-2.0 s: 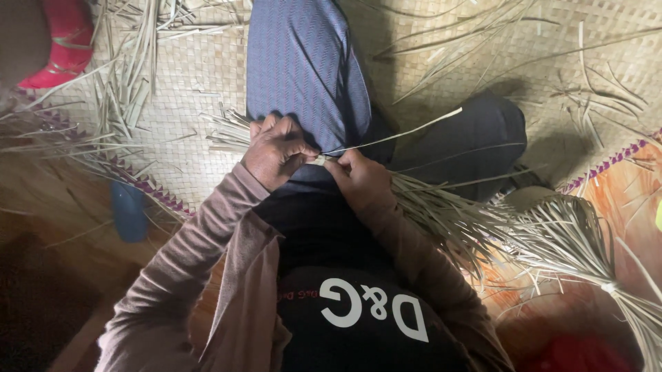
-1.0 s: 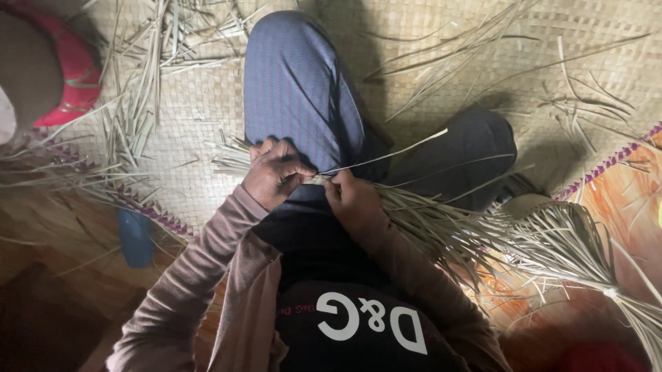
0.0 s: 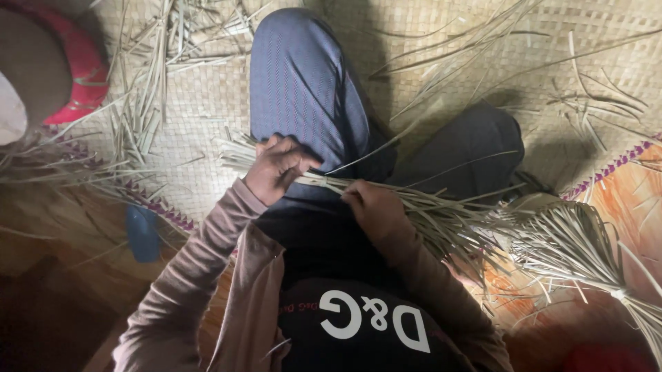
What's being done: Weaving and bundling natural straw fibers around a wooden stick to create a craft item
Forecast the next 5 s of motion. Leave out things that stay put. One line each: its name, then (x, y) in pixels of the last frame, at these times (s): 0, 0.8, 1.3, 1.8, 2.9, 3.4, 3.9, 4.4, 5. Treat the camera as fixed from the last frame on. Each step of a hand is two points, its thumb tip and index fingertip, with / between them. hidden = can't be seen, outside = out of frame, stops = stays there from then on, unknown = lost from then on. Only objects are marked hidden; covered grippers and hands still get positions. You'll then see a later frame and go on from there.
tied bundle of straw strips: (341, 186) (339, 181) (336, 184) (367, 197) (374, 190) stops
long thin straw strands: hidden hidden hidden hidden (419, 98) (455, 81) (444, 89) (411, 81) outside
left hand: (310, 167)/(320, 166) (302, 183)/(293, 182) (223, 172)/(215, 174) unknown
right hand: (339, 191)/(346, 190) (327, 187)/(332, 183) (336, 190)/(338, 190) (490, 229)/(491, 221) (427, 101)/(428, 98) (431, 94)/(418, 88) (435, 90)/(429, 83) (469, 84)/(464, 79) (476, 78)/(525, 59)

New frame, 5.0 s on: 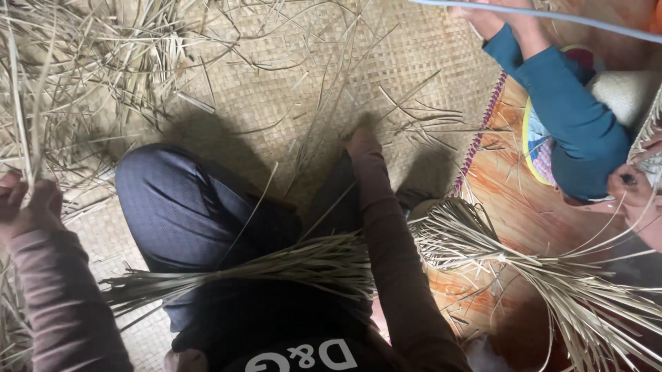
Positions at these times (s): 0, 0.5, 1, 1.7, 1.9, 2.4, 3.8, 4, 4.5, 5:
flat wooden stick: hidden hidden hidden hidden (263, 150) (311, 207) (292, 130) (297, 129) (281, 168) (282, 141)
long thin straw strands: (33, 134) (275, 153) (251, 160) (233, 171) (207, 164) (276, 171) (273, 265) (230, 267) (268, 200) (268, 208)
left hand: (50, 180)/(15, 178) (285, 174)/(282, 167) (207, 153)/(203, 154) (192, 179)/(185, 173) (188, 173)/(177, 172) (243, 189)/(241, 192) outside (195, 348)/(194, 359) (267, 222)/(259, 198) (263, 229)/(262, 240)
right hand: (337, 142)/(364, 117) (304, 188)/(302, 182) (351, 169)/(352, 169) (271, 186)/(277, 178) (284, 176)/(280, 162) (286, 209)/(269, 207) (281, 148)/(288, 174) (280, 146)/(296, 168) (263, 183)/(283, 194) (267, 159)/(290, 172)

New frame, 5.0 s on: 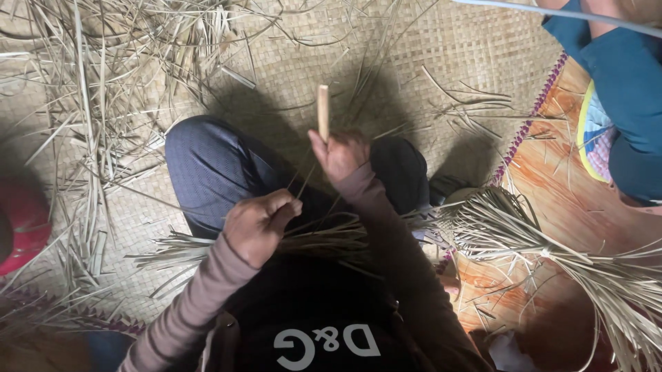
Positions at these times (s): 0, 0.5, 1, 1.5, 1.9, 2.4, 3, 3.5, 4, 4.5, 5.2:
flat wooden stick: (323, 118) (374, 92) (389, 112) (325, 131) (362, 116) (386, 120) (297, 180) (376, 147) (527, 145) (351, 171) (487, 133)
long thin straw strands: (305, 184) (307, 199) (266, 186) (308, 158) (282, 171) (298, 172) (319, 172) (305, 178) (198, 109) (287, 167) (256, 136)
left hand: (300, 203)/(299, 213) (260, 268)/(266, 276) (231, 240)/(248, 232) (269, 208)/(276, 212) (203, 231)/(212, 244) (152, 198)/(168, 197) (289, 205)/(290, 214) (241, 190)/(245, 205) (161, 178)/(169, 178) (257, 174)/(258, 178) (67, 149)/(80, 157)
right hand: (307, 136)/(328, 150) (360, 99)/(363, 125) (376, 122)/(366, 127) (300, 149)/(303, 166) (339, 129)/(331, 129) (389, 131)/(358, 134) (299, 189)/(304, 229) (383, 153)/(380, 191) (504, 156)/(488, 177) (340, 174)/(340, 169) (476, 132)/(479, 143)

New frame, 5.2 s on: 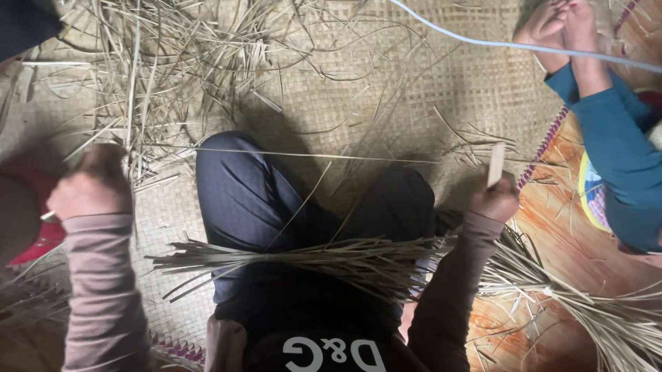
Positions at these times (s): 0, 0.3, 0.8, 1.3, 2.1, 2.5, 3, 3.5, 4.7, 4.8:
flat wooden stick: (495, 170) (488, 174) (362, 215) (351, 223) (374, 207) (364, 208) (365, 210) (370, 206) (373, 212) (393, 212)
long thin straw strands: (284, 154) (166, 70) (323, 193) (305, 176) (294, 182) (285, 179) (270, 166) (294, 152) (279, 175) (296, 187)
left hand: (116, 149)/(126, 157) (143, 154)/(152, 156) (333, 222)/(335, 208) (321, 205)/(323, 207) (305, 191)/(304, 187) (296, 181)/(295, 179) (282, 166)/(279, 163) (303, 188)/(301, 185) (311, 199)/(306, 195) (287, 184)/(284, 181)
right hand: (485, 169)/(488, 179) (473, 172)/(476, 187) (337, 227)/(342, 224) (332, 235)/(338, 236) (343, 211)/(336, 206) (332, 215)/(331, 208) (333, 223)/(337, 220) (333, 223)/(339, 220) (350, 223)/(353, 219) (374, 221)/(379, 217)

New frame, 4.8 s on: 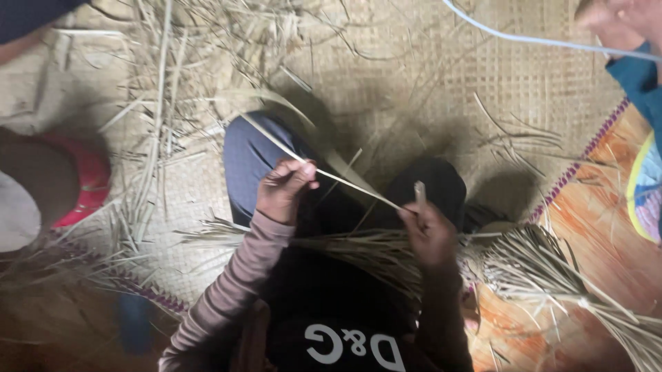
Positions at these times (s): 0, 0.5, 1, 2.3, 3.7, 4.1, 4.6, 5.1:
tied bundle of straw strips: (336, 247) (336, 247) (336, 247) (317, 238) stops
flat wooden stick: (421, 205) (503, 211) (533, 225) (304, 246) (305, 233) stops
long thin straw strands: (321, 172) (364, 184) (395, 199) (321, 203) hidden hidden hidden hidden
left hand: (312, 168)/(309, 165) (250, 154)/(253, 158) (289, 185)/(290, 181) (286, 237)/(283, 232) (289, 242)/(289, 239) stops
right hand: (400, 213)/(405, 208) (489, 214)/(488, 222) (526, 219)/(528, 235) (303, 248)/(321, 255) (301, 242)/(316, 240) stops

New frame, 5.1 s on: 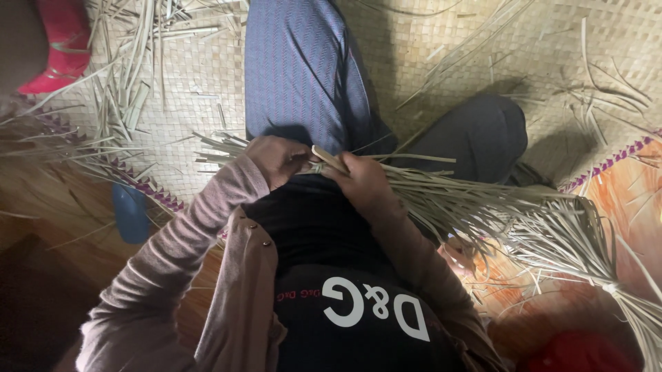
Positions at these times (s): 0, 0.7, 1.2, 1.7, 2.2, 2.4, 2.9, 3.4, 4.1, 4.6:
flat wooden stick: (330, 159) (339, 163) (353, 173) (343, 172) (345, 162) (342, 169) (345, 167) (342, 165) (340, 167) (338, 170)
left hand: (311, 164)/(312, 161) (309, 183)/(320, 157) (310, 179)/(315, 164) (304, 168)/(308, 168) (311, 161)/(309, 174) (310, 162)/(312, 172) (318, 178)/(320, 162) (318, 173)/(324, 163) (321, 172)/(326, 163) (316, 177)/(325, 167)
right hand: (325, 169)/(340, 173) (329, 174)/(342, 170) (346, 177)/(348, 173) (333, 178)/(350, 185) (333, 169)/(349, 173) (334, 174)/(351, 175) (336, 175)/(349, 172) (331, 172)/(347, 173) (328, 175)/(340, 172) (331, 174)/(338, 167)

